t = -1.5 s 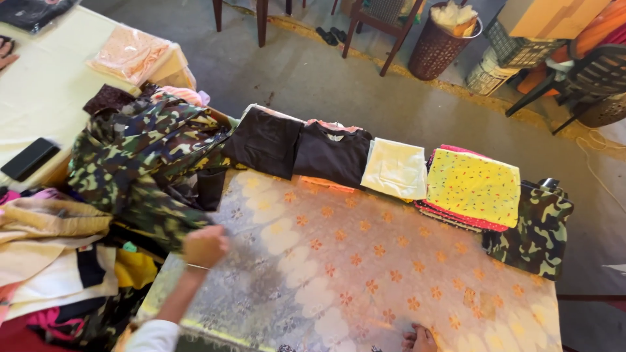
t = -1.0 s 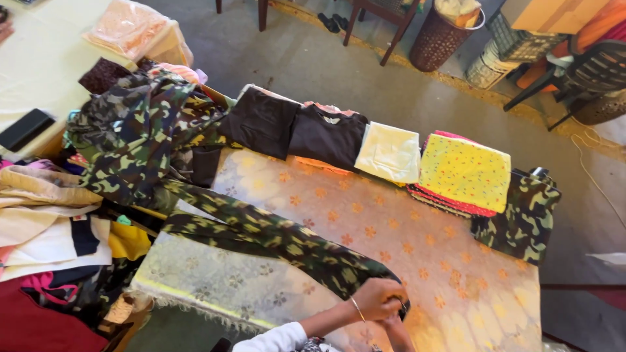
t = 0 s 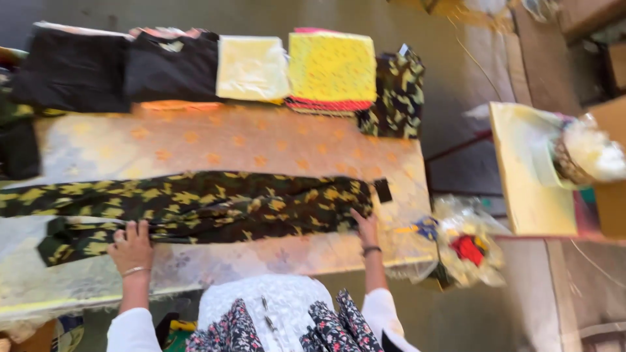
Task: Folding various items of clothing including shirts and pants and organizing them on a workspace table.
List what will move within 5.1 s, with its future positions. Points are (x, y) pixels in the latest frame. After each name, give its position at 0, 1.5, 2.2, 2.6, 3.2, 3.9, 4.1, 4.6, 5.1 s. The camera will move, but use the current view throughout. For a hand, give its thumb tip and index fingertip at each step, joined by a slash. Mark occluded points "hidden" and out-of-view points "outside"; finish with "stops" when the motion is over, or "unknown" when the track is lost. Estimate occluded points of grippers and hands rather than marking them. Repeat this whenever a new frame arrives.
green and yellow camouflage pants: (201, 207) (271, 217) (271, 202) (278, 181) (282, 177) (264, 165) (268, 164) (258, 161) (256, 182)
left hand: (146, 232)/(143, 223) (274, 223)/(276, 204) (85, 197)/(90, 192) (133, 201)/(111, 209) (133, 266)/(133, 258) (204, 210)/(216, 219) (154, 222)/(166, 223) (49, 192)/(51, 194) (54, 272)/(26, 280)
right hand: (351, 210)/(359, 207) (429, 208)/(422, 205) (425, 170)/(416, 166) (391, 183)/(396, 182) (380, 208)/(399, 201) (375, 200)/(393, 196) (378, 201)/(395, 197) (378, 196)/(396, 202) (394, 218)/(412, 215)

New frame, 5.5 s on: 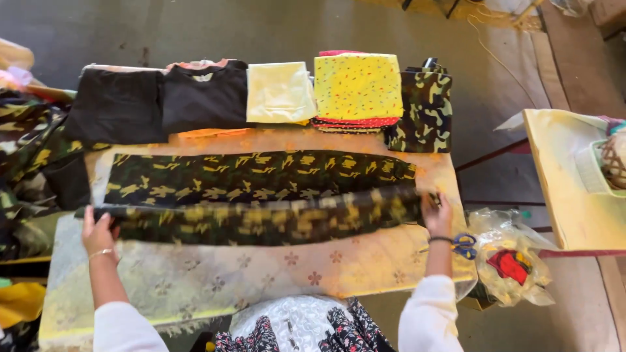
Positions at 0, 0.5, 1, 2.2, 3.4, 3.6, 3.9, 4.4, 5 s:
green and yellow camouflage pants: (269, 200) (262, 189) (272, 188) (307, 213) (312, 188) (305, 183) (288, 192) stops
left hand: (108, 215)/(90, 205) (162, 208)/(157, 204) (147, 231)/(140, 229) (150, 196)/(133, 201) (186, 273)/(156, 272) (182, 293)/(180, 286) (86, 250)/(88, 247) (187, 210)/(190, 207) (172, 260)/(166, 256)
right hand: (442, 193)/(438, 190) (393, 193)/(416, 171) (432, 225)/(423, 222) (409, 176)/(433, 187) (417, 230)/(415, 214) (404, 245)/(410, 224) (397, 238)/(405, 219) (385, 241)/(395, 221) (389, 239)/(398, 218)

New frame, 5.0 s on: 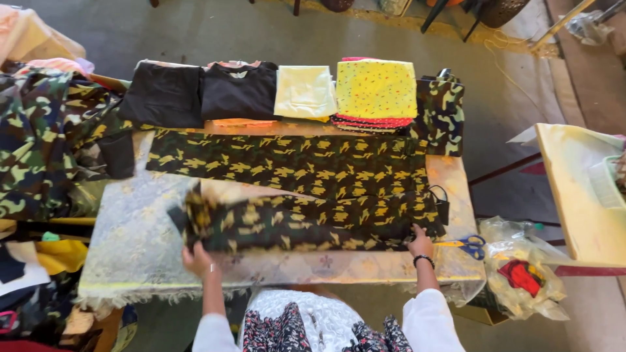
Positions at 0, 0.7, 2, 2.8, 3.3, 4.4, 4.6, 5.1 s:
green and yellow camouflage pants: (308, 191) (295, 185) (287, 185) (279, 184) (279, 183) (299, 191) (296, 195) (303, 196)
left hand: (197, 240)/(192, 236) (114, 251)/(95, 247) (163, 211)/(146, 218) (134, 215)/(114, 207) (212, 206)/(187, 198) (179, 251)/(177, 252) (200, 237)/(200, 237) (195, 228)/(160, 230)
right hand: (405, 242)/(414, 221) (379, 205)/(376, 197) (284, 251)/(280, 241) (325, 215)/(333, 198) (266, 224)/(264, 203) (433, 245)/(435, 244) stops

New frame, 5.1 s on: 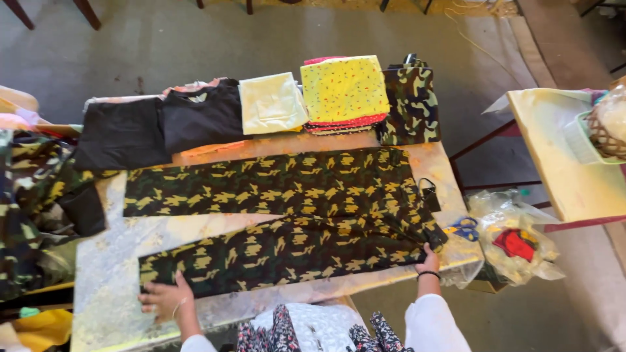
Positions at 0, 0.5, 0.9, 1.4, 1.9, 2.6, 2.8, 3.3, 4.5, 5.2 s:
green and yellow camouflage pants: (289, 215) (280, 223) (280, 187) (271, 164) (274, 169) (255, 179) (272, 215) (273, 220) (291, 217) (272, 198)
left hand: (179, 273)/(141, 284) (139, 312)/(128, 317) (138, 238)/(136, 222) (126, 194)/(117, 198) (145, 197)/(140, 201) (100, 253)/(95, 246) (124, 287)/(120, 274) (130, 262)/(133, 275) (151, 242)/(141, 249) (265, 230)/(257, 209)
right hand: (427, 240)/(424, 239) (437, 255)/(440, 253) (420, 184)/(419, 172) (408, 158)/(406, 151) (406, 172)/(405, 156) (430, 189)/(424, 180) (422, 228)/(413, 213) (412, 187)/(409, 187) (394, 221)/(397, 227) (301, 224)/(304, 204)

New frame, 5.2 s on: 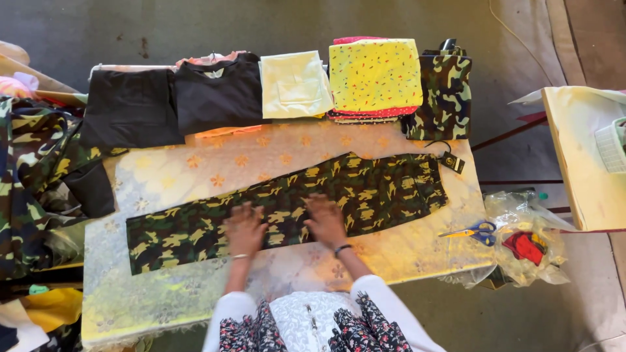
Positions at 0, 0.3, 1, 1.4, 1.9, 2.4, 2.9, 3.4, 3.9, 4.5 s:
green and yellow camouflage pants: (291, 210) (291, 210) (291, 210) (299, 216) (340, 211) (365, 204) (412, 215) (340, 219) (327, 229) (322, 233)
left hand: (268, 226)/(260, 204) (167, 237)/(140, 233) (127, 251)/(99, 263) (159, 250)/(146, 250) (329, 247)/(320, 229) (302, 265)/(300, 259) (350, 216)/(339, 194) (271, 247)/(260, 245) (242, 264)/(245, 257) (207, 263)/(231, 252)
right hand: (307, 220)/(310, 199) (363, 188)/(378, 174) (312, 200)/(314, 179) (326, 186)/(340, 170) (318, 209)/(314, 201) (409, 182)/(405, 176) (270, 217)/(266, 198) (296, 216)/(291, 207) (305, 218)/(309, 203) (275, 218)/(273, 204)

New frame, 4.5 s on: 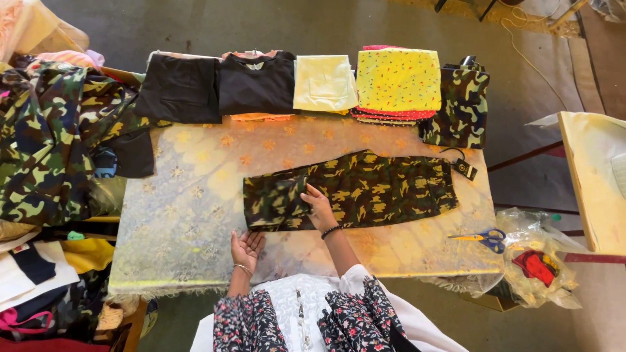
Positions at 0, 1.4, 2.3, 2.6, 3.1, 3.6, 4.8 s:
green and yellow camouflage pants: (350, 193) (389, 179) (405, 182) (409, 179) (404, 178) (429, 177) (375, 185)
left hand: (231, 230)/(254, 225) (347, 206)/(336, 198) (320, 222)/(323, 218) (320, 222)/(322, 218) (315, 224)/(318, 220) (315, 220)/(318, 216) (343, 205)/(339, 202)
right hand: (301, 193)/(300, 181) (350, 224)/(357, 192) (442, 199)/(437, 195) (452, 177)/(444, 173) (441, 195)/(437, 195) (401, 172)/(405, 164) (404, 180)/(412, 183)

